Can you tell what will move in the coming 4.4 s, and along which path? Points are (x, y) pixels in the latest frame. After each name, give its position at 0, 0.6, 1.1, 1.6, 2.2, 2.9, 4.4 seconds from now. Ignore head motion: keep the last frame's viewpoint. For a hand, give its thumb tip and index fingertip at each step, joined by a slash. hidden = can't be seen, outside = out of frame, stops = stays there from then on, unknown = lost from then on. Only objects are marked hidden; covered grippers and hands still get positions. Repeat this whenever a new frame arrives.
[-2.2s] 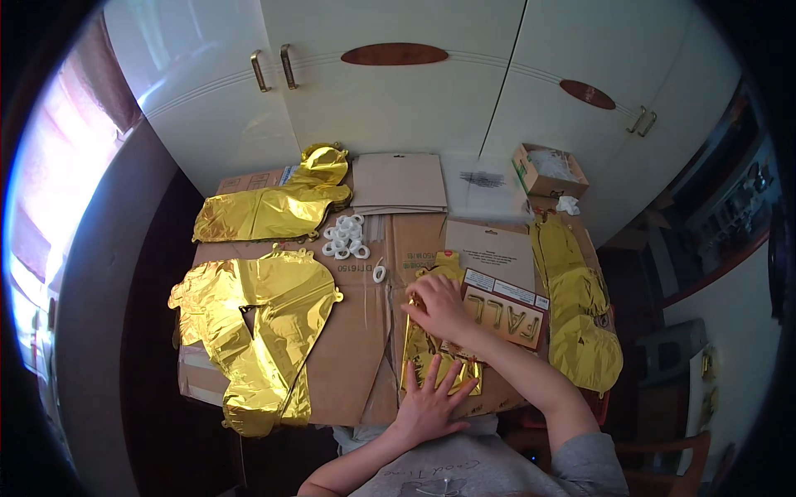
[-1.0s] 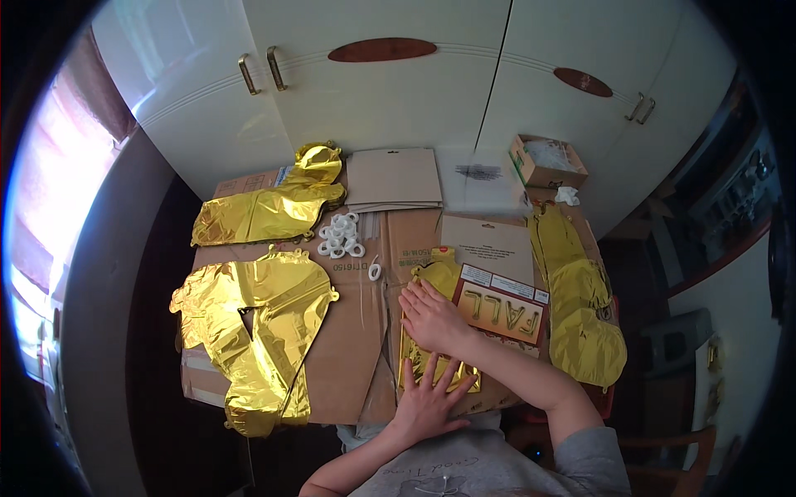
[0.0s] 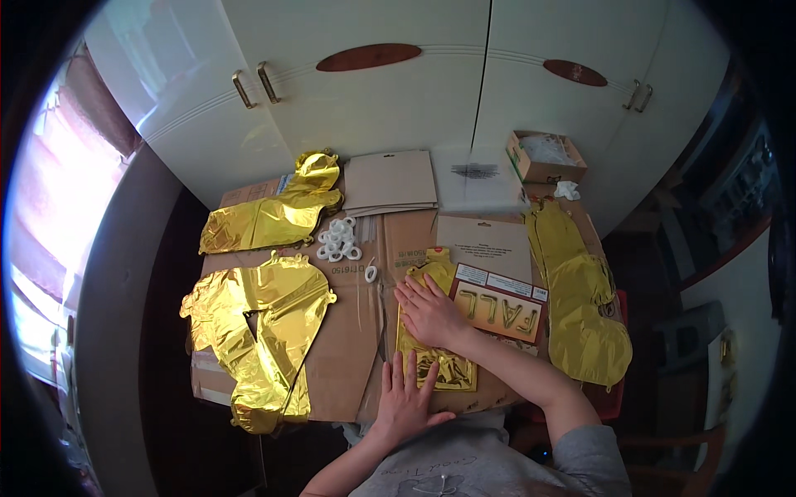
FALL printed packaging card: (495, 313) (495, 313) (495, 313) (495, 313) (492, 316) (481, 308) (331, 350)
left hand: (454, 414)/(434, 363) (454, 416)/(434, 368) (455, 414)/(435, 364) (454, 413)/(435, 361) (448, 409)/(423, 363) (454, 426)/(455, 387) (388, 393)/(377, 352)
right hand: (403, 316)/(397, 291) (410, 365)/(400, 347) (404, 334)/(401, 313) (417, 314)/(412, 279) (490, 362)/(487, 333) (502, 305)/(511, 256) (468, 317)/(459, 285)

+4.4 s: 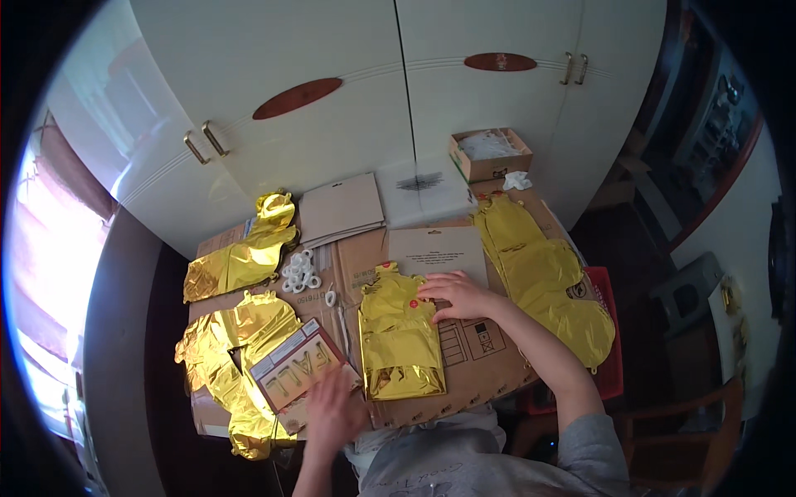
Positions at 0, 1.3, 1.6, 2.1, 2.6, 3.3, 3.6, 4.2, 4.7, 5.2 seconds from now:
left hand: (364, 408)/(346, 371) (436, 389)/(426, 350) (435, 391)/(423, 356) (438, 389)/(423, 348) (391, 360)/(383, 328) (356, 341)/(362, 321) (355, 344)/(362, 325) (353, 352)/(364, 334) (355, 367)/(360, 346) (431, 380)/(409, 342)
right hand: (432, 324)/(418, 295) (428, 321)/(419, 291) (416, 366)/(404, 341) (423, 349)/(417, 323) stops

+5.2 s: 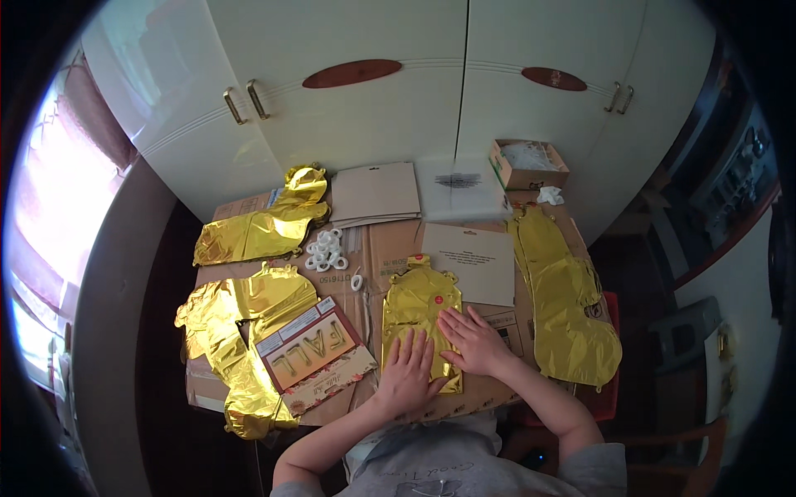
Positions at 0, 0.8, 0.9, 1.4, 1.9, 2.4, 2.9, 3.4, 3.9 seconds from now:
FALL printed packaging card: (315, 357) (315, 357) (315, 357) (315, 357) (315, 357) (312, 359) (330, 375) (410, 373) (415, 369)
left hand: (446, 378)/(430, 338) (441, 376)/(429, 338) (439, 374)/(429, 338) (439, 376)/(428, 338) (440, 377)/(428, 338) (360, 415)/(334, 370) (340, 421)/(344, 401) (429, 413)/(427, 378) (439, 384)/(433, 346)
right hand: (443, 353)/(441, 319) (452, 397)/(443, 383) (455, 402)/(445, 390) (455, 384)/(452, 371) (452, 347)/(456, 320) (453, 344)/(455, 320) (450, 323)/(452, 315) (448, 315)/(451, 312) (446, 315)/(442, 291)

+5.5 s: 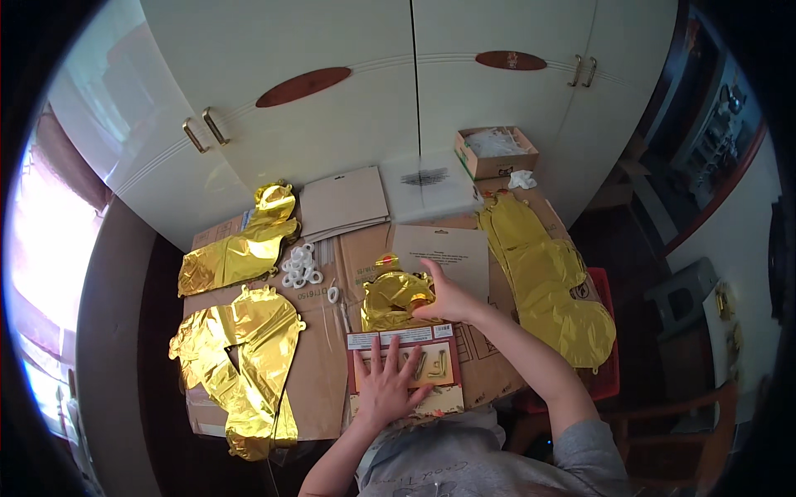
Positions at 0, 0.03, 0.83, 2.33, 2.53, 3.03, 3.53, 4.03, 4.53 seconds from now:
gold foil balloon with red dot: (398, 309) (399, 309) (399, 306) (400, 355) (409, 354) (404, 354) (405, 353) (402, 355) (409, 356)
left hand: (430, 385)/(417, 348) (430, 385)/(417, 348) (429, 386)/(418, 349) (360, 379)/(356, 365) (409, 357)/(398, 332) (419, 376)/(390, 336) (421, 378)/(390, 336) (411, 393)/(387, 351) (412, 365)/(410, 339)
right hand: (411, 312)/(421, 265) (413, 314)/(422, 265) (422, 322)/(423, 285) (428, 384)/(422, 358) (429, 387)/(424, 359) (431, 386)/(424, 358) (432, 421)/(426, 370) stops

